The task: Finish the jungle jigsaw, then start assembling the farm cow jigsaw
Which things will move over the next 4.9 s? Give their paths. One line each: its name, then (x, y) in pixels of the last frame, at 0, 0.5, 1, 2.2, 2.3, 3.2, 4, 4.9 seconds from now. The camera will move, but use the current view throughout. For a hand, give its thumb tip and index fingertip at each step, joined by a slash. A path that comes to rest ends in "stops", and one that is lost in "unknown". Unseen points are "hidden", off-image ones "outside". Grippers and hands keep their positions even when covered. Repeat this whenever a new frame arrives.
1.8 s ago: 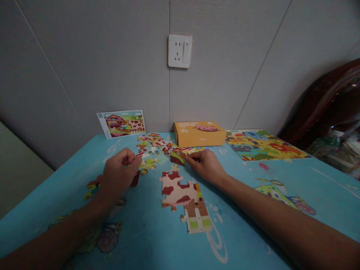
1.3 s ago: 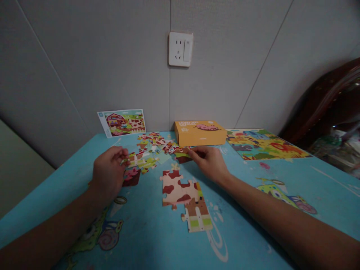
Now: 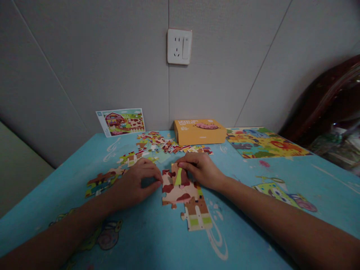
brown and green puzzle piece: (179, 175) (172, 180) (169, 179) (157, 167) (158, 169) (151, 168) (165, 171) (186, 152)
left hand: (161, 181)/(162, 185) (162, 181)/(167, 166) (162, 182)/(165, 171) (154, 166)/(154, 165) (154, 168)/(157, 160) (148, 164)/(149, 163) (162, 173)/(153, 172) (155, 165)/(157, 163)
right hand: (179, 164)/(175, 169) (178, 175)/(167, 171) (177, 178)/(167, 164) (179, 165)/(175, 168) (180, 164)/(176, 168) (177, 172)/(172, 173) (175, 169)/(179, 175) (191, 151)/(193, 158)

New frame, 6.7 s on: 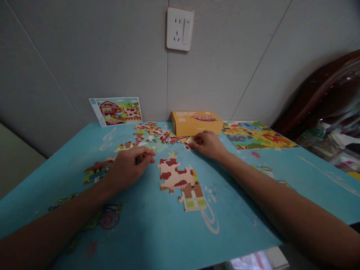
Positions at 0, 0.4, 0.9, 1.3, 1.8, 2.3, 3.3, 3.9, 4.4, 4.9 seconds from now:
white fence puzzle piece: hidden hidden hidden hidden (157, 153) (176, 146) (185, 143) stops
left hand: (151, 157)/(154, 158) (142, 151)/(140, 148) (140, 152)/(134, 146) (133, 149)/(135, 145) (151, 151)/(150, 142) (150, 152)/(151, 150) (139, 129)/(129, 132) (142, 126)/(140, 123) (142, 129)/(136, 127) (128, 119)/(121, 114)
right hand: (190, 144)/(195, 142) (191, 144)/(193, 140) (194, 145)/(193, 143) (199, 144)/(192, 144) (180, 151)/(179, 149) (183, 144)/(187, 153) (192, 141)/(194, 146) stops

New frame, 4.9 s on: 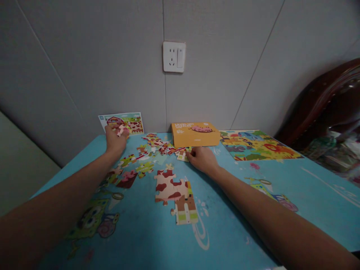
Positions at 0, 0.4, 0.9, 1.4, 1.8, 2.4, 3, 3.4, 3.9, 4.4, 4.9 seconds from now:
cow head puzzle piece: (121, 130) (151, 164) (154, 181) (156, 184) (157, 183) (156, 186) stops
joined cow body puzzle section: (174, 192) (176, 195) (182, 202) stops
left hand: (130, 133)/(124, 129) (150, 163)/(154, 156) (153, 177)/(161, 169) (155, 189)/(160, 184) (156, 186)/(160, 185) (153, 190)/(158, 190) (156, 189)/(161, 184) (155, 192)/(158, 189) (153, 189)/(157, 189) stops
right hand: (189, 153)/(191, 158) (162, 193)/(161, 174) (174, 200)/(166, 179) (176, 199)/(167, 180) (176, 199)/(168, 181) (179, 201)/(167, 191) (178, 200)/(168, 190) (177, 198)/(168, 191) (175, 195)/(163, 182) (174, 195)/(163, 182) (170, 196)/(162, 180)

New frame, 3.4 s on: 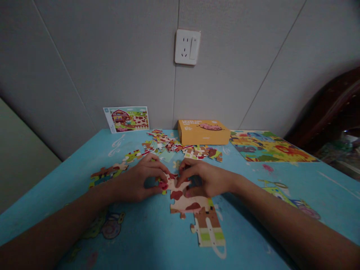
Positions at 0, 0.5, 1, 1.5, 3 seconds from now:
left hand: (163, 190)/(166, 187) (161, 187)/(165, 187) (159, 187)/(164, 188) (159, 188)/(164, 189) (138, 143)/(140, 145)
right hand: (187, 197)/(177, 190) (185, 195)/(172, 179) (184, 194)/(171, 180) (180, 196)/(170, 177) (179, 198)/(172, 181)

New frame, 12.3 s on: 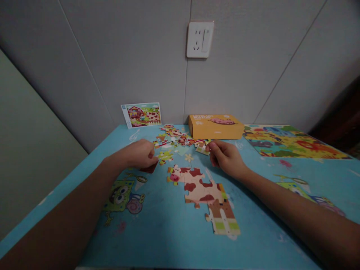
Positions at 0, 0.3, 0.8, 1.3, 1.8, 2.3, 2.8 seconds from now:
pink pig puzzle piece: (149, 168) (149, 168) (154, 162) (184, 165) (189, 154) (192, 155) (192, 156)
left hand: (158, 158)/(147, 161) (161, 167)/(152, 161) (160, 168)/(149, 162) (193, 168)/(181, 158) (184, 152)/(184, 149) (188, 166)/(190, 146) (193, 170)/(188, 149)
right hand: (209, 143)/(208, 153) (208, 145)/(209, 157) (205, 146)/(207, 160) (188, 174)/(194, 178) (191, 163)/(196, 172) (193, 163)/(191, 146) (194, 163)/(191, 148)

